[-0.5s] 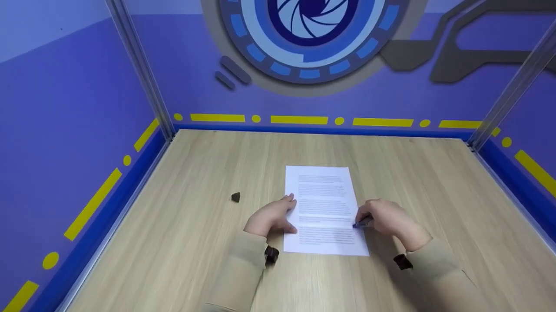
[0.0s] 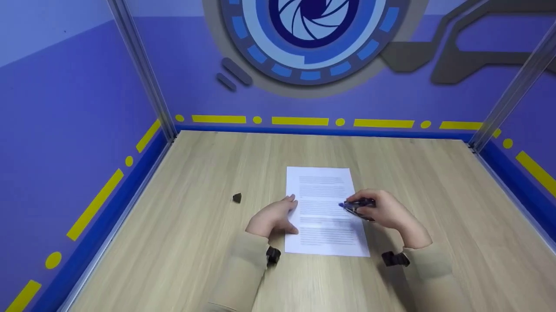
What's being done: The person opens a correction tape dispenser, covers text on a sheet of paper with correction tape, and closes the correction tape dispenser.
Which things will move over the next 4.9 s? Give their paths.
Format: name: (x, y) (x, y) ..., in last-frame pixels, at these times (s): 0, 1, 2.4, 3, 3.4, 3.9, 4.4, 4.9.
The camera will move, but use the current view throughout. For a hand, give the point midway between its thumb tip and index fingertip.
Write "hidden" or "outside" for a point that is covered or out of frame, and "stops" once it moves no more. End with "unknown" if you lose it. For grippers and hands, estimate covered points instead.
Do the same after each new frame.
blue and clear correction tape dispenser: (360, 208) (337, 215) (334, 220) stops
small dark dispenser cap: (236, 198) (236, 198) (241, 198) (243, 195) (265, 190) (298, 196) (309, 204) (312, 208)
left hand: (300, 219) (280, 195) (247, 207) (253, 202) (276, 195) (311, 202) (323, 210) (328, 216)
right hand: (356, 208) (334, 208) (330, 213) stops

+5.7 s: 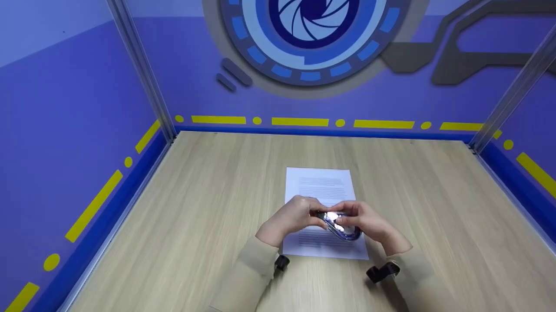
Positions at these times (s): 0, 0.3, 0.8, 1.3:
blue and clear correction tape dispenser: (341, 224) (338, 221) (333, 212) (334, 213)
left hand: (333, 223) (331, 220) (327, 213) (327, 213)

